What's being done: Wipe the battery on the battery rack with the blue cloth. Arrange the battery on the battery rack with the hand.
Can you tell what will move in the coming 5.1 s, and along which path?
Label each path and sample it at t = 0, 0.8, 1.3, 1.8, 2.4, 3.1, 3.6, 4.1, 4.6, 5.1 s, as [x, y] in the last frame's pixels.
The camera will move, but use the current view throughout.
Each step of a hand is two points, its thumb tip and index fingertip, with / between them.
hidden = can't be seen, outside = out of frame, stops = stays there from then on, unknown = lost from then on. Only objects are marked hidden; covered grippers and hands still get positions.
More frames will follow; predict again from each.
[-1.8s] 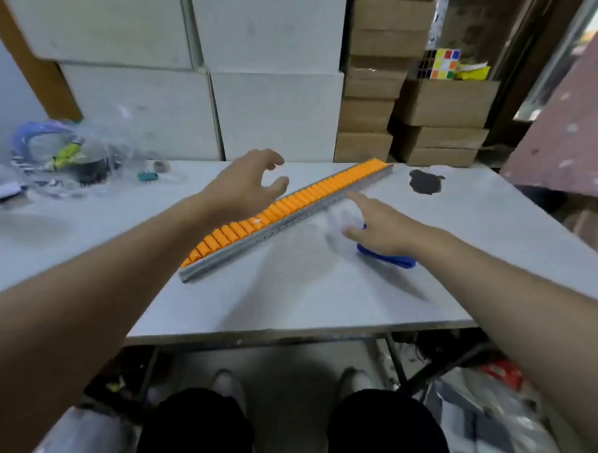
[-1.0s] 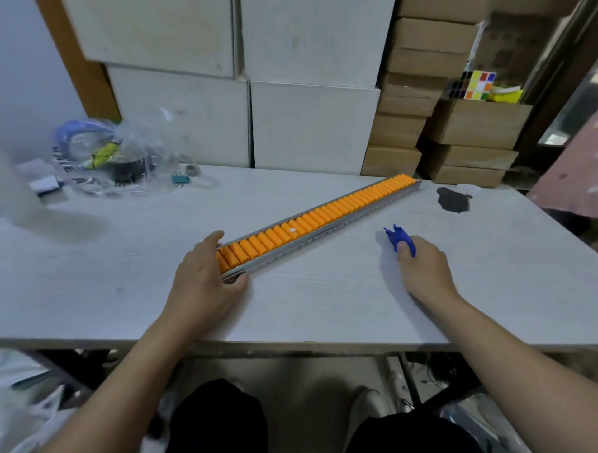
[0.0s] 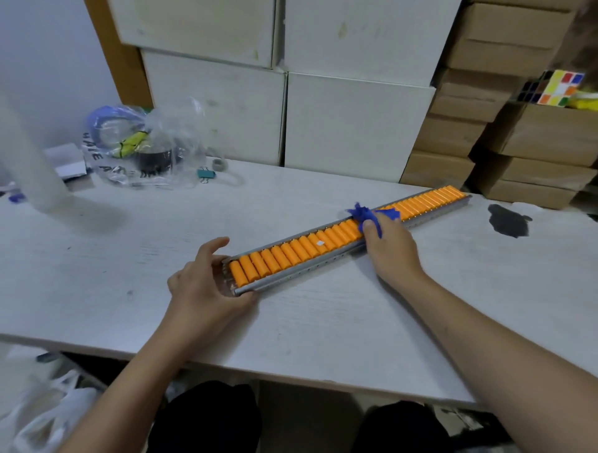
blue cloth: [371, 218] [359, 202] [346, 223] [223, 279] [323, 227] [442, 191] [372, 277] [392, 275] stops
left hand: [260, 294]/[234, 235] [260, 305]/[202, 224] [251, 293]/[206, 228] [234, 290]/[205, 229] [255, 300]/[228, 242] [251, 301]/[233, 248] [252, 295]/[224, 243] [251, 294]/[225, 242] [253, 294]/[225, 240] [255, 296]/[231, 240]
right hand: [368, 220]/[361, 226] [378, 186]/[358, 190] [352, 223]/[349, 244] [213, 293]/[216, 300] [332, 240]/[327, 237] [456, 195]/[451, 197] [355, 291]/[354, 260] [232, 309]/[229, 266] [313, 258]/[310, 231] [401, 209]/[397, 200]

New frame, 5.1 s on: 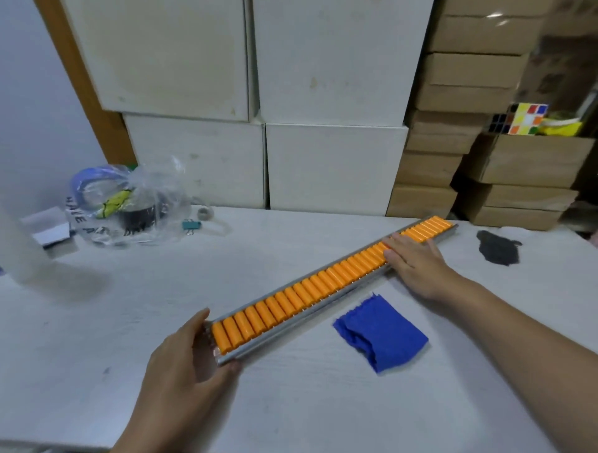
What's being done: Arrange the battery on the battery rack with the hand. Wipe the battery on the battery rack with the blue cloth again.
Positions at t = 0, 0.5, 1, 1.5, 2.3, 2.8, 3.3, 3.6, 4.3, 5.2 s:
blue cloth: [381, 333] [381, 333] [364, 331] [196, 356] [368, 229] [251, 338] [431, 232] [412, 315] [374, 396] [374, 396]
left hand: [237, 368]/[212, 303] [234, 370]/[210, 311] [238, 361]/[217, 332] [220, 361]/[222, 348] [236, 360]/[213, 349] [237, 360]/[216, 350] [235, 360]/[214, 354] [234, 360]/[212, 349] [237, 362]/[191, 300] [236, 363]/[202, 307]
right hand: [387, 250]/[383, 237] [390, 241]/[389, 231] [365, 341]/[363, 304] [228, 367]/[211, 337] [379, 234]/[373, 220] [283, 343]/[266, 311] [438, 235]/[436, 227] [407, 317]/[406, 290] [298, 302]/[307, 273] [380, 374]/[381, 330]

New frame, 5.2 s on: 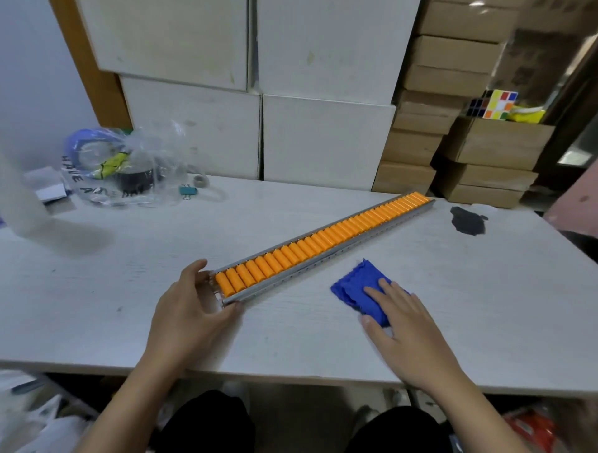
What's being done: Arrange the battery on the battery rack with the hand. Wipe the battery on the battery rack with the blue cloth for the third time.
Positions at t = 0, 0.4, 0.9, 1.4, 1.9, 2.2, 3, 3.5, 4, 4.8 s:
blue cloth: [364, 290] [364, 290] [366, 286] [436, 187] [385, 194] [365, 204] [245, 262] [195, 283] [280, 246] [339, 214]
left hand: [239, 303]/[207, 256] [240, 304]/[206, 257] [240, 304]/[207, 260] [239, 309]/[210, 264] [241, 308]/[211, 262] [237, 308]/[214, 268] [240, 307]/[214, 268] [221, 302]/[212, 272] [238, 305]/[215, 265] [238, 303]/[214, 266]
right hand: [364, 312]/[366, 280] [363, 313]/[365, 281] [368, 304]/[367, 285] [442, 201]/[437, 202] [396, 204]/[394, 205] [376, 214]/[375, 216] [261, 274]/[260, 250] [228, 301]/[213, 282] [298, 265]/[286, 243] [346, 227]/[348, 218]

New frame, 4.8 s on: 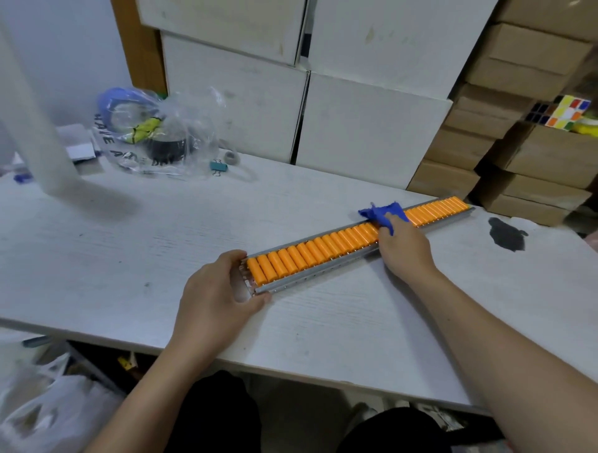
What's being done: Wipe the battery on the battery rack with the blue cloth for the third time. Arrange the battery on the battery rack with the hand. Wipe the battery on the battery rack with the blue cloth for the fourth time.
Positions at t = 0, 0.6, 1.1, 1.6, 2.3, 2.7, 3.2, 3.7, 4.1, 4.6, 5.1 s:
blue cloth: [385, 215] [272, 265] [350, 286] [383, 324] [383, 324] [383, 324] [383, 324] [383, 324] [383, 324] [366, 318] [428, 225]
left hand: [269, 295]/[247, 253] [261, 293]/[250, 258] [271, 299]/[247, 256] [269, 298]/[242, 249] [268, 300]/[239, 248] [256, 303]/[239, 247] [266, 296]/[238, 246] [265, 296]/[239, 246] [259, 298]/[239, 249] [268, 297]/[240, 246] [265, 298]/[240, 247]
right hand: [384, 228]/[385, 218] [264, 282]/[257, 251] [358, 287]/[340, 261] [393, 233]/[391, 222] [280, 275]/[298, 238] [222, 316]/[229, 291] [388, 226]/[390, 216] [318, 263]/[323, 237] [251, 300]/[248, 268] [352, 335]/[353, 284] [429, 230]/[419, 228]

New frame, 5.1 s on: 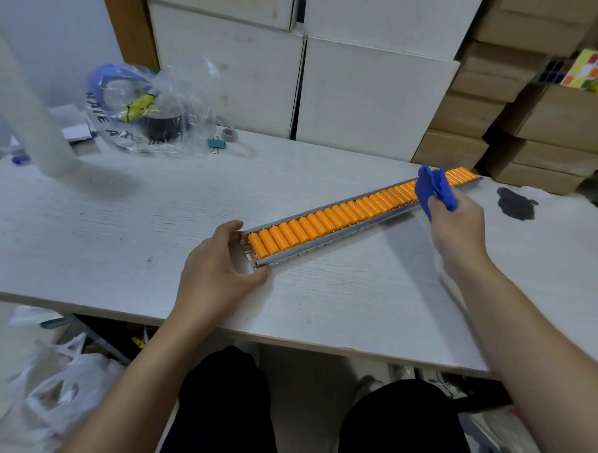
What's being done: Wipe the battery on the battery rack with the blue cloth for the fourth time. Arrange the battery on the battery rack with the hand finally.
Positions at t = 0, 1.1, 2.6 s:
blue cloth: [434, 190] [257, 249] [379, 294]
right hand: [435, 196]/[424, 196] [252, 268]/[237, 237] [257, 271]/[261, 233]

